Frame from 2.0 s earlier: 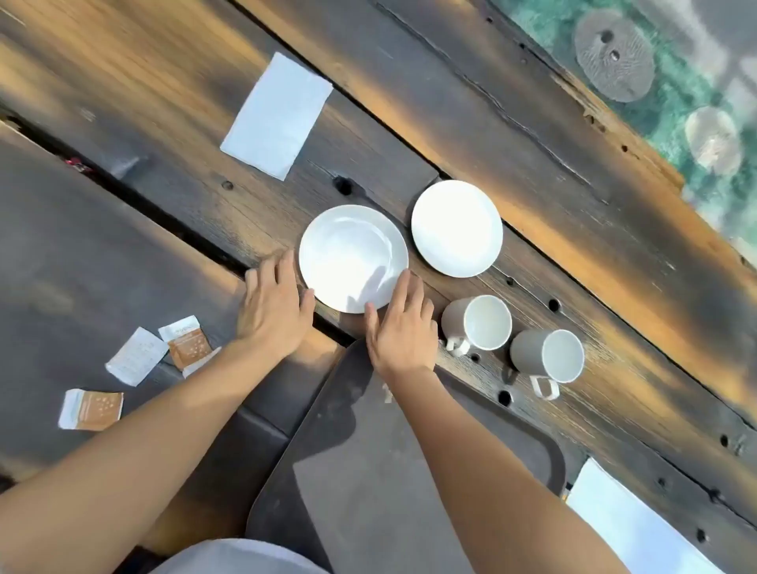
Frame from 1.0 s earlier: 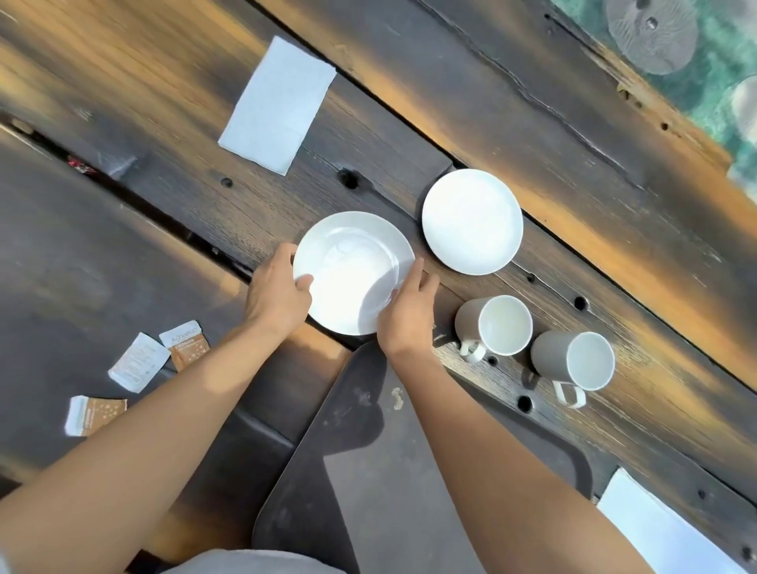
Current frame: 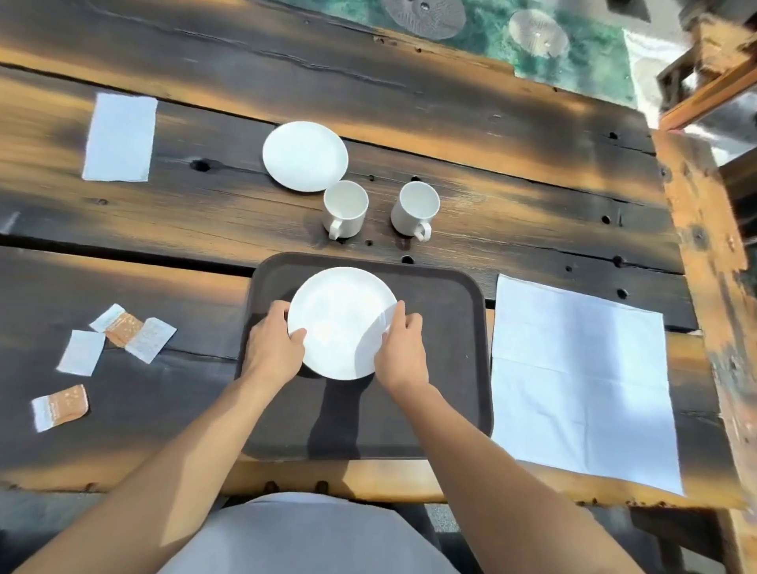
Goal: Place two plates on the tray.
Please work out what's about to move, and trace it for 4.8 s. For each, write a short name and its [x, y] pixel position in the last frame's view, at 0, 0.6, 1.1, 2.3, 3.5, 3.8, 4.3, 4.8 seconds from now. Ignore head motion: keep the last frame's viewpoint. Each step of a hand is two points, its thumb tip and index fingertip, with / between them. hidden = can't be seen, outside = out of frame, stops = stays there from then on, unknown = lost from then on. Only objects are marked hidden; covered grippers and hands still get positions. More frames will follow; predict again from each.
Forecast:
white plate: [342, 323] [421, 332] [429, 320] [433, 319] [443, 305] stops
left hand: [298, 330]/[291, 312] [380, 340]/[377, 324] [387, 329]/[388, 316] [405, 338]/[391, 320] [275, 289]/[283, 292] [252, 257]/[263, 262] [258, 210]/[265, 217] [266, 175]/[271, 191]
right hand: [384, 332]/[384, 303] [468, 342]/[467, 315] [476, 327]/[466, 307] [477, 331]/[471, 320] [322, 288]/[326, 294] [296, 245]/[299, 253] [287, 197]/[282, 218] [309, 192]/[290, 199]

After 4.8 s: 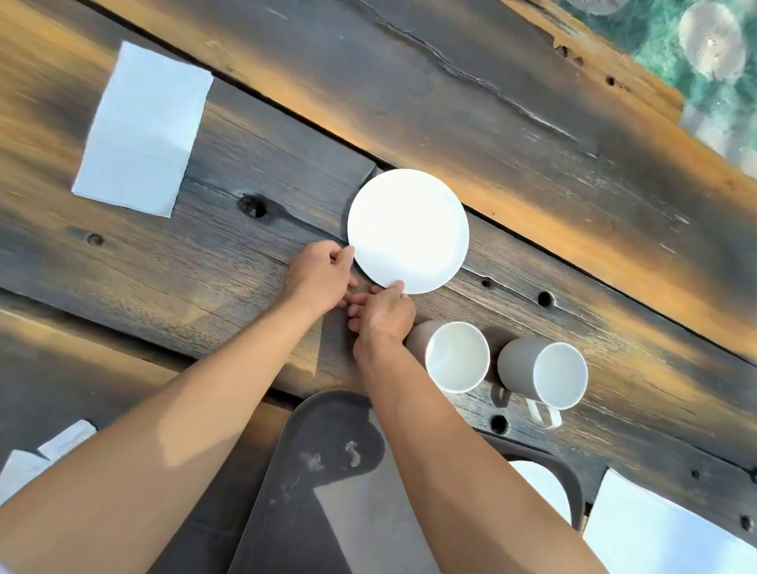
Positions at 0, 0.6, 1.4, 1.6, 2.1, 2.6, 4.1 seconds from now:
white plate: [408, 231] [398, 225] [360, 272] [360, 307] [422, 459] [419, 545] [392, 492]
left hand: [347, 246]/[347, 271] [348, 240]/[345, 268] [307, 307]/[315, 337] [309, 350]/[315, 383] [361, 514]/[374, 544] outside [349, 542]/[367, 567]
right hand: [400, 287]/[371, 294] [393, 286]/[373, 289] [378, 344]/[356, 350] [388, 383]/[362, 395] [455, 545]/[428, 571] outside [427, 560]/[411, 556]

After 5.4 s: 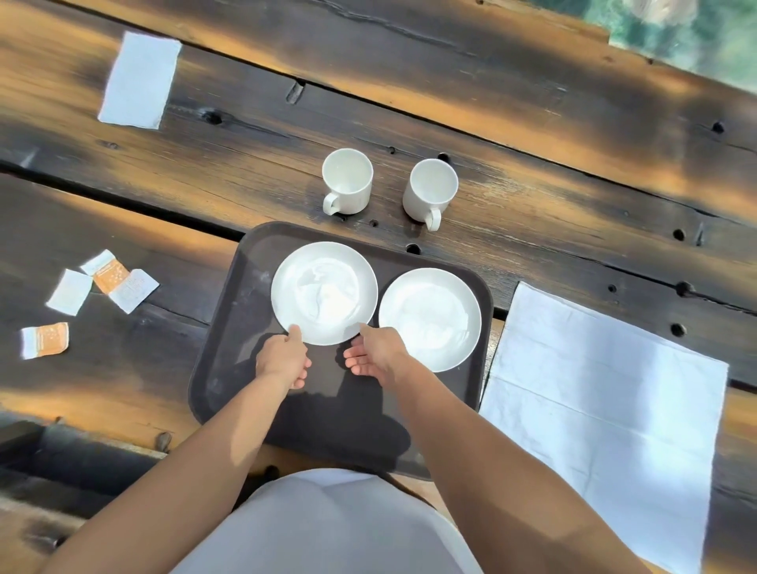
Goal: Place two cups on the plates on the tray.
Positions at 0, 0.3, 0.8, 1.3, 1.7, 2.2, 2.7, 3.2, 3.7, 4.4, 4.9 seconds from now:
white cup: [431, 191] [431, 191] [431, 191] [431, 191] [431, 191] [431, 191] [430, 189] [431, 199] [448, 231] [446, 295] [444, 300]
left hand: [291, 325]/[303, 351] [306, 349]/[309, 361] [332, 339]/[338, 348] [372, 277]/[375, 282] [396, 233]/[398, 232] [410, 216]/[393, 200] [428, 213]/[413, 179] [434, 227]/[417, 191] [448, 267]/[434, 221] [445, 320]/[431, 277] [435, 320]/[429, 283]
right hand: [360, 327]/[351, 347] [377, 347]/[368, 362] [414, 333]/[405, 342] [444, 270]/[434, 274] [457, 231]/[455, 232] [441, 223]/[446, 202] [418, 212]/[433, 185] [418, 224]/[435, 194] [434, 267]/[451, 229] [436, 322]/[449, 291] [442, 326]/[446, 295]

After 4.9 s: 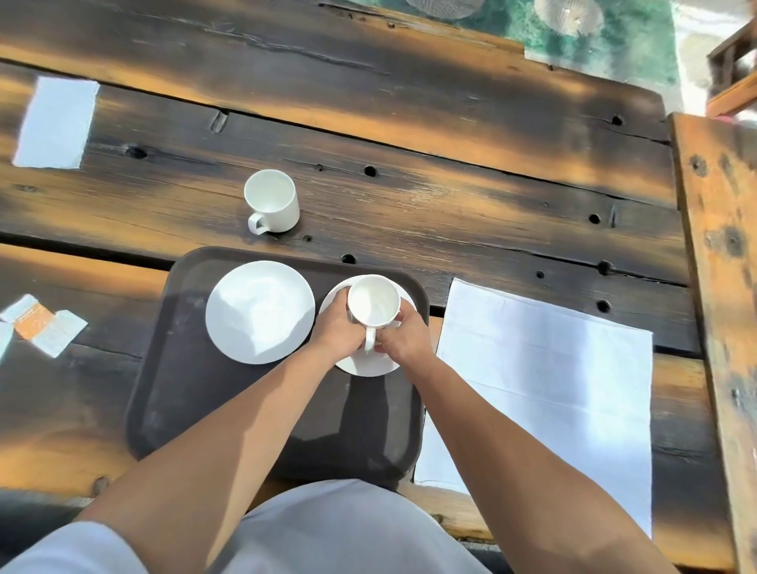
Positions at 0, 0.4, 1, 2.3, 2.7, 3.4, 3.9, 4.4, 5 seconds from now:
white cup: [272, 200] [272, 200] [272, 200] [272, 200] [272, 200] [276, 201] [269, 213] [262, 258] [257, 283]
left hand: [369, 324]/[362, 290] [374, 326]/[361, 295] [351, 342]/[346, 299] [225, 235]/[239, 225] [245, 225]/[243, 205] [265, 229]/[269, 191] [257, 240]/[264, 205] [244, 279]/[256, 242] [225, 296]/[255, 261]
right hand: [374, 329]/[379, 299] [374, 334]/[384, 303] [388, 336]/[400, 303] [298, 237]/[304, 225] [295, 233]/[305, 217] [276, 230]/[293, 199] [261, 238]/[283, 211] [256, 293]/[278, 257] [253, 316]/[272, 287]

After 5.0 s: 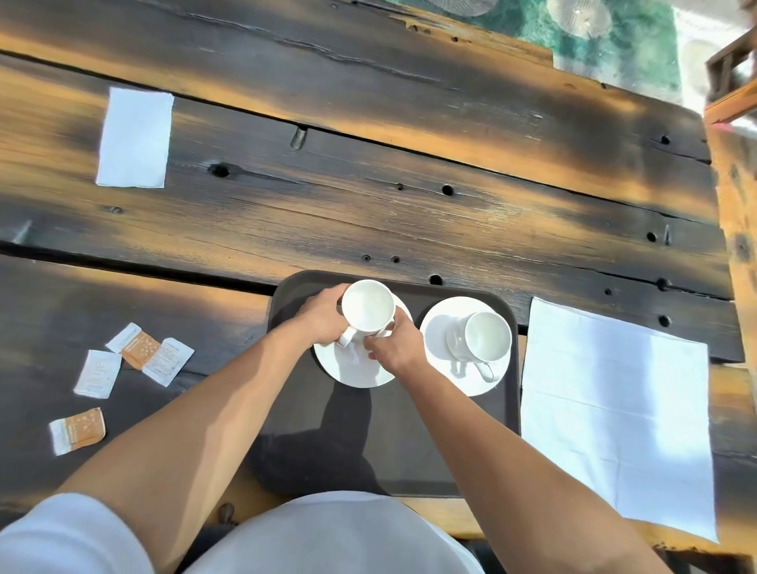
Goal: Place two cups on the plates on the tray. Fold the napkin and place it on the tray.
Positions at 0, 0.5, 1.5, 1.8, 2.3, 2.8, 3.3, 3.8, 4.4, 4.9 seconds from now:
white cup: [368, 309] [364, 314] [350, 312] stops
large white cloth napkin: [617, 405] [617, 405] [617, 405] [617, 405] [611, 410] [606, 407] [625, 405] [680, 383] [676, 433] [720, 435]
left hand: [344, 324]/[364, 287] [337, 321]/[353, 288] [531, 433]/[518, 430] [572, 435]/[569, 424] [546, 402]/[542, 382] [533, 397]/[532, 391] [549, 381]/[556, 381] [621, 351]/[613, 344] [605, 361]/[601, 376] [706, 417]/[702, 429]
right hand: [368, 342]/[377, 311] [365, 347]/[379, 319] [614, 464]/[600, 462] [678, 477]/[665, 467] [699, 449]/[677, 429] [705, 437]/[679, 420] [727, 438]/[712, 426] outside outside outside

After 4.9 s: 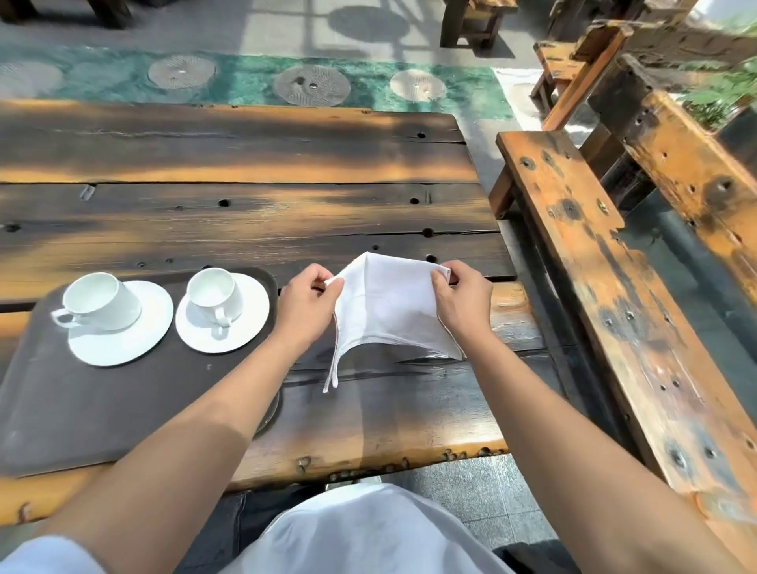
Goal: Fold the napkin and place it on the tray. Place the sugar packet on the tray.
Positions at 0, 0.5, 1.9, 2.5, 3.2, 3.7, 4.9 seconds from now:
large white cloth napkin: [390, 305] [380, 331] [376, 317] [362, 312] [311, 335] [173, 412] [53, 438]
left hand: [337, 282]/[332, 291] [370, 283]/[369, 288] [341, 312]/[320, 267] [311, 294]/[308, 295] [277, 340]/[276, 327] [119, 412]/[113, 441] outside
right hand: [440, 273]/[440, 287] [380, 281]/[374, 286] [416, 307]/[421, 279] [403, 291]/[409, 293] [350, 330]/[348, 330] [223, 407]/[226, 400] outside

